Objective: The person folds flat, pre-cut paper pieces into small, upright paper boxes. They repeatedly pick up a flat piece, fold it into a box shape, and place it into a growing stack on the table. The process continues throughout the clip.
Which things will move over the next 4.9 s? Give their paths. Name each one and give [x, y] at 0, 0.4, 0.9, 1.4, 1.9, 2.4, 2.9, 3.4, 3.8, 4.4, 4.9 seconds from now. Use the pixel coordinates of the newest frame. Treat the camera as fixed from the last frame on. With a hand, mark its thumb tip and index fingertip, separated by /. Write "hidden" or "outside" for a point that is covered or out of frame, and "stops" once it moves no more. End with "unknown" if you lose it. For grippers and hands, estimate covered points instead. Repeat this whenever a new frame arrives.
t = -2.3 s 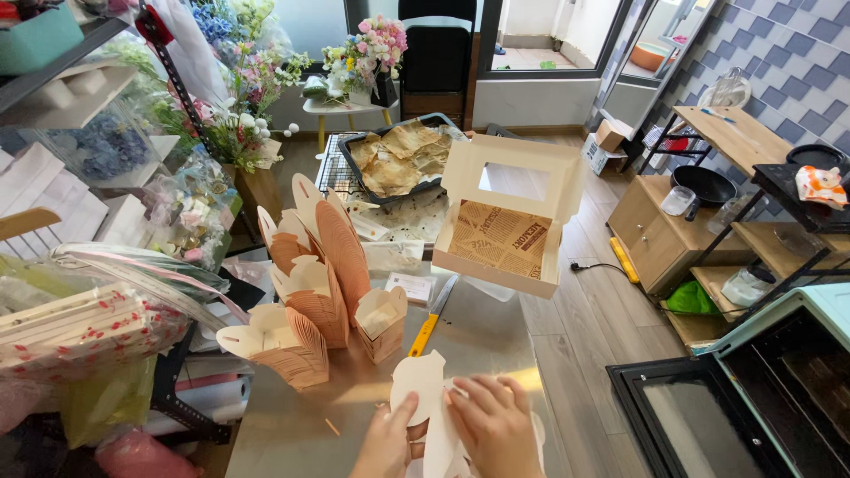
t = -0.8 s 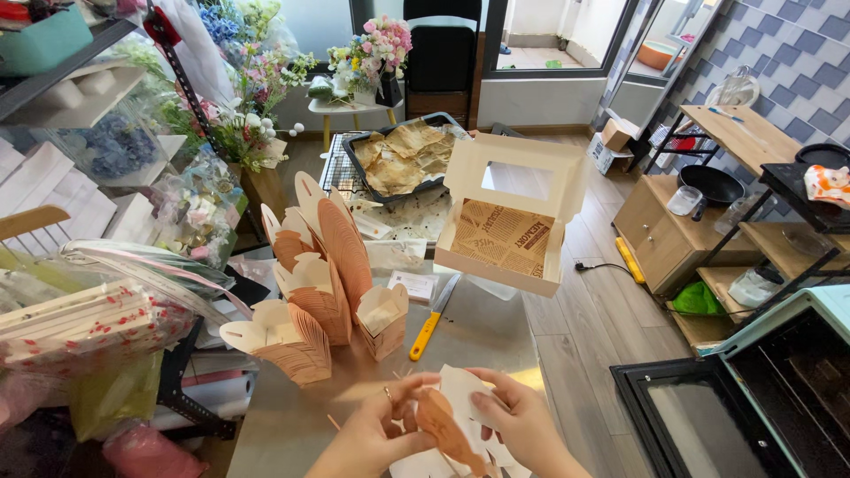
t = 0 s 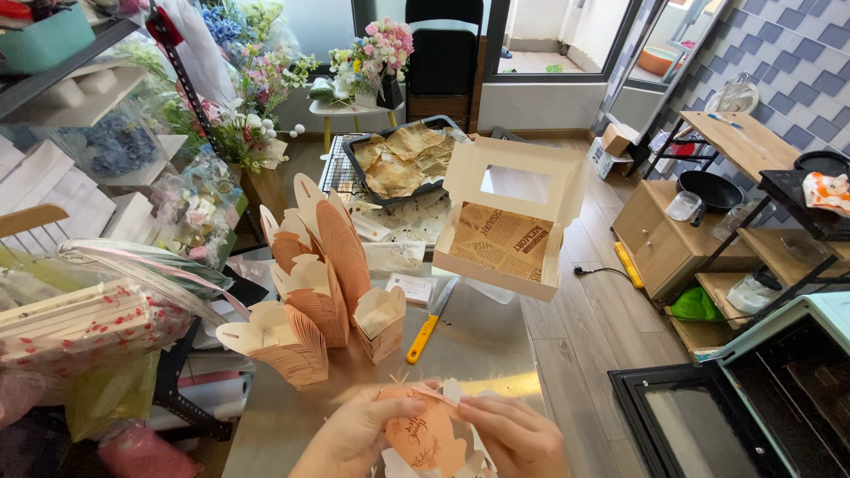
peach paper favor box: [425, 428] [427, 426] [441, 418] [424, 465] [439, 442] [438, 391] [449, 415] [450, 421] [436, 425] [430, 417] [426, 421]
left hand: [416, 402]/[431, 391] [425, 411]/[436, 401] [420, 396]/[421, 376] [428, 444]/[409, 433] [437, 428]/[420, 402] [427, 351]/[423, 335] [420, 359]/[420, 339] [415, 367]/[415, 365] [408, 368]/[409, 358] [438, 407]/[412, 397] [454, 444]/[419, 428]
right hand: [480, 423]/[468, 403] [465, 417]/[467, 408] [464, 407]/[471, 403] [434, 447]/[450, 431] [448, 434]/[467, 418] [447, 355]/[463, 349] [447, 369]/[464, 365] [452, 372]/[467, 371] [444, 382]/[464, 385] [447, 376]/[444, 386] [443, 404]/[439, 391]

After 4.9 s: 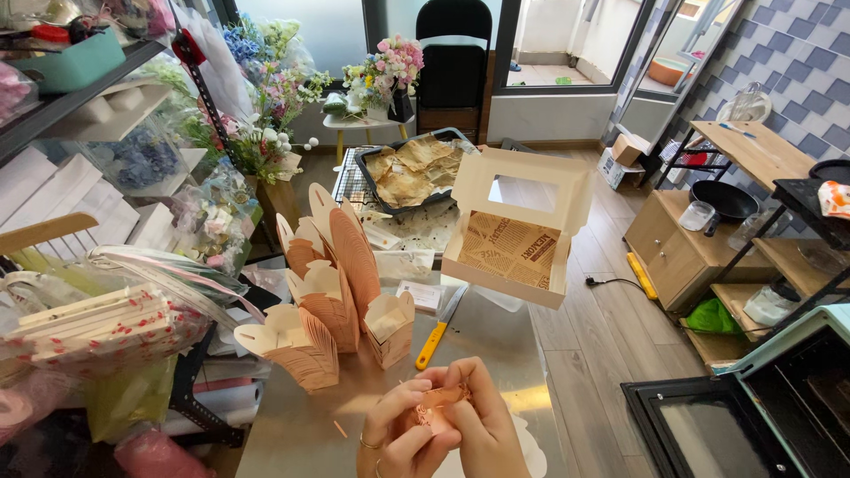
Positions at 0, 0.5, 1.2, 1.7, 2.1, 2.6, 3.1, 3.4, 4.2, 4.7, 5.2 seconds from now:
peach paper favor box: [436, 409] [400, 402] [150, 255] [173, 311] [200, 301] [279, 326] stops
peach paper favor box: hidden hidden [372, 413] [372, 413] [372, 413] [464, 444] [467, 428] [456, 415] [458, 468] [448, 436] [433, 405]
left hand: [463, 439]/[429, 422] [435, 421]/[419, 415] [318, 402]/[306, 401] [326, 369]/[260, 335] [320, 363]/[263, 332] [332, 370]/[293, 350] [419, 432]/[400, 390] [458, 435]/[467, 415] [426, 441]/[435, 427] [432, 464]/[441, 435] [441, 446]/[445, 430]
right hand: [453, 402]/[449, 389] [431, 390]/[422, 379] [319, 314]/[303, 270] [284, 358]/[243, 308] [279, 350]/[283, 328] [501, 456]/[530, 414] [505, 405]/[504, 386] [479, 436]/[474, 400] [470, 430]/[459, 425] [468, 439]/[473, 434] [479, 435]/[494, 431]

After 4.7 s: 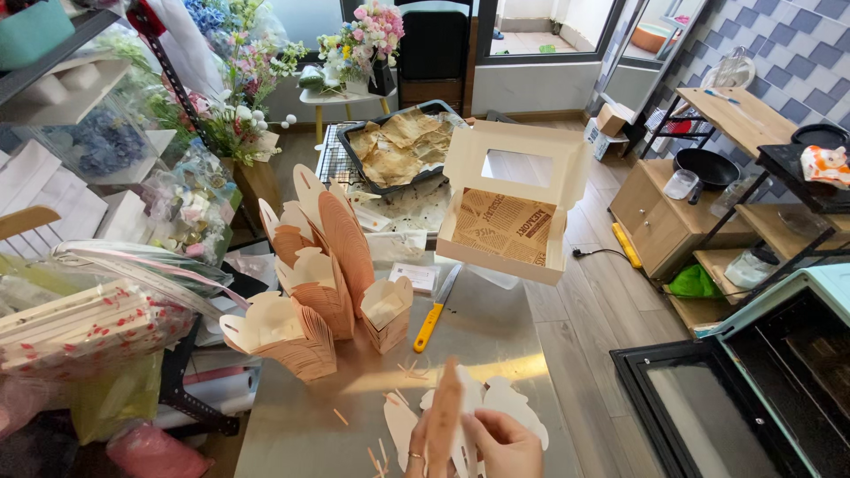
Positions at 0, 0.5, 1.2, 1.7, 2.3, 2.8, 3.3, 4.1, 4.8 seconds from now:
peach paper favor box: [449, 418] [433, 389] [495, 396] [447, 354] [456, 385] [443, 370] [473, 405] [466, 398] [439, 374]
left hand: [433, 444]/[440, 415] [441, 426]/[443, 410] [505, 425]/[505, 438] [429, 340]/[448, 335] [440, 365]/[452, 375] [376, 348]/[399, 335] [462, 408]/[446, 382] [446, 391]/[450, 378] [413, 345]/[427, 339]
right hand: [468, 419]/[472, 412] [480, 416]/[494, 410] [504, 377]/[506, 359] [468, 344]/[470, 333] [456, 352]/[449, 330] [493, 363]/[491, 354] [491, 394]/[474, 366] [485, 357]/[476, 339] [498, 380]/[485, 363]

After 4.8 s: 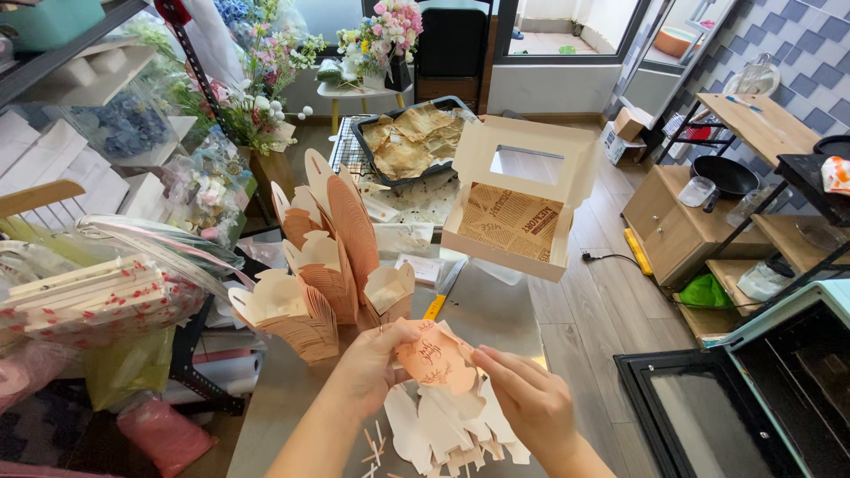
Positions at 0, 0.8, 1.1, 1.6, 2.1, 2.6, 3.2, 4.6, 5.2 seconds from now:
peach paper favor box: [436, 356] [452, 356] [432, 380] [437, 399] [438, 388] [440, 382] [412, 374] [395, 281] [397, 276]
left hand: [413, 331]/[428, 327] [433, 339]/[435, 339] [425, 356]/[418, 354] [442, 369]/[432, 349] [427, 361]/[429, 360] [446, 391]/[427, 380] [374, 354]/[379, 354] [410, 316]/[382, 295] [410, 313]/[381, 293]
right hand: [494, 368]/[482, 351] [480, 358]/[479, 323] [475, 371]/[474, 323] [458, 380]/[476, 373] [460, 363]/[469, 339] [453, 368]/[440, 349] [416, 400]/[420, 321] [411, 299]/[415, 291] [403, 295]/[402, 291]

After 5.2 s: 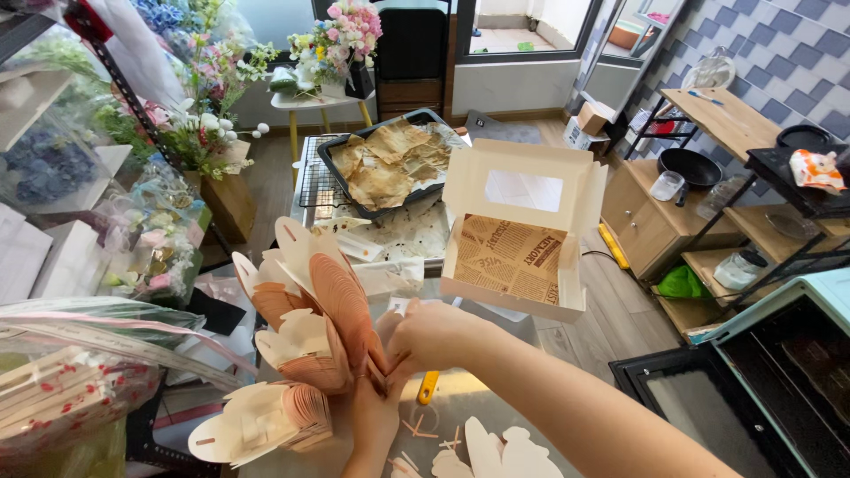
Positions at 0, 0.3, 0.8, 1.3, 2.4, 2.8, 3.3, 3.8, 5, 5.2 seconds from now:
peach paper favor box: [489, 454] [489, 454] [487, 464] [473, 463] outside [448, 426] [408, 442] [402, 438] [427, 455] [444, 471]
left hand: [404, 373]/[368, 351] [402, 372]/[365, 355] [460, 458]/[428, 418] outside outside [453, 459]/[428, 433] [439, 455]/[431, 432] [443, 453]/[432, 435] [424, 456]/[437, 433] [421, 461]/[429, 445]
right hand: [402, 375]/[400, 367] [494, 402]/[501, 373] outside/[530, 432] [503, 439]/[500, 394] [491, 446]/[476, 437] [488, 427]/[485, 412] [489, 442]/[494, 432] [473, 472]/[481, 468] outside/[448, 476] [460, 465]/[439, 433]

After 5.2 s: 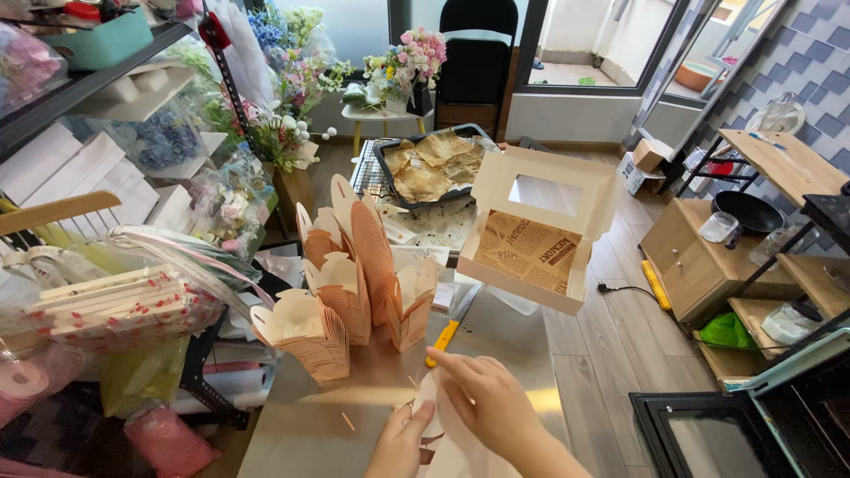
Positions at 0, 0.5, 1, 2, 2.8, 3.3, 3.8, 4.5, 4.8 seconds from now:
peach paper favor box: [441, 418] [444, 391] [469, 428] [462, 402] [446, 426] [441, 439] [452, 427] [435, 395] [424, 358]
left hand: [423, 402]/[432, 396] [378, 380]/[394, 371] [449, 449]/[444, 418] [445, 373]/[451, 357] [440, 414]/[429, 401] [445, 421]/[428, 390] [440, 396]/[440, 396] [452, 402]/[428, 395] [384, 354]/[384, 346]
right hand: [451, 388]/[437, 358] [492, 388]/[503, 364] [491, 403]/[479, 379] [496, 397]/[498, 383] [481, 414]/[480, 361] [461, 422]/[487, 415] [464, 395]/[461, 390] [449, 392]/[443, 378] [431, 381]/[431, 325]

